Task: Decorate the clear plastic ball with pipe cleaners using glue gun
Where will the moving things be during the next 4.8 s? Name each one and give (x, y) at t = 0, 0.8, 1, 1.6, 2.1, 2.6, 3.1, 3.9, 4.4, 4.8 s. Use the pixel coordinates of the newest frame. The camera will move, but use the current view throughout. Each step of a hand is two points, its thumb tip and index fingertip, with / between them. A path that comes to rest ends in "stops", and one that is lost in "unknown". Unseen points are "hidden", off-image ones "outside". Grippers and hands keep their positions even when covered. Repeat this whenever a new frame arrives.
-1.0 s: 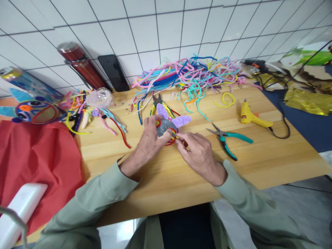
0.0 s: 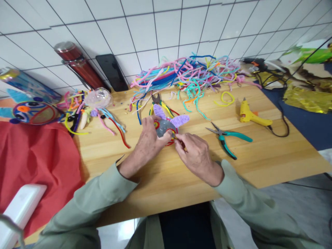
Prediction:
short yellow pipe cleaner: (174, 135) (173, 135) (173, 135) (174, 133) (179, 135) (183, 135) (182, 133) (175, 123) stops
yellow hot glue gun: (249, 115) (249, 115) (249, 115) (249, 115) (249, 115) (248, 114) (248, 112) (198, 134) (193, 134) (194, 133)
left hand: (168, 131)/(160, 120) (168, 130)/(161, 121) (168, 128)/(160, 122) (171, 134)/(162, 120) (173, 135)/(167, 121) (177, 136)/(170, 121) (174, 134)/(169, 120) (170, 129)/(161, 117) stops
right hand: (178, 139)/(173, 140) (176, 139)/(171, 138) (176, 139)/(171, 138) (177, 139)/(172, 138) (183, 142)/(181, 140) (253, 119)/(252, 109) (250, 119)/(249, 113) (198, 140)/(196, 135) (195, 140)/(198, 141) (195, 139)/(200, 142)

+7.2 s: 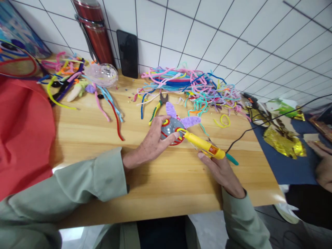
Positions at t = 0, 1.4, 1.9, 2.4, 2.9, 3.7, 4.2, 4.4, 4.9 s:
yellow hot glue gun: (203, 145) (203, 144) (203, 144) (203, 145) (228, 149) (241, 142) (240, 139) stops
right hand: (197, 152)/(199, 157) (196, 152)/(198, 157) (197, 152)/(199, 157) (196, 152)/(199, 157) (214, 155)/(210, 152) (229, 144)/(231, 134) (190, 142)/(180, 135) stops

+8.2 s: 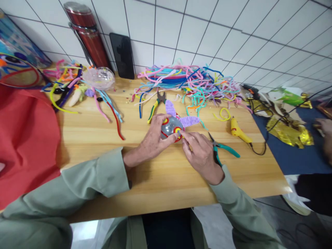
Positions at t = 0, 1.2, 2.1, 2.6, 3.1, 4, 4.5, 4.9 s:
short yellow pipe cleaner: (179, 129) (179, 130) (178, 130) (178, 130) (180, 133) (178, 133) (178, 135) (177, 136)
left hand: (178, 136)/(172, 118) (178, 135)/(172, 118) (175, 133)/(171, 117) (174, 130)/(170, 118) (171, 129)/(166, 118) stops
right hand: (185, 139)/(176, 131) (185, 140)/(175, 131) (184, 140)/(175, 131) (184, 140)/(175, 131) (183, 140)/(177, 133) (182, 142)/(176, 135) (181, 141)/(174, 137) (179, 142)/(173, 138)

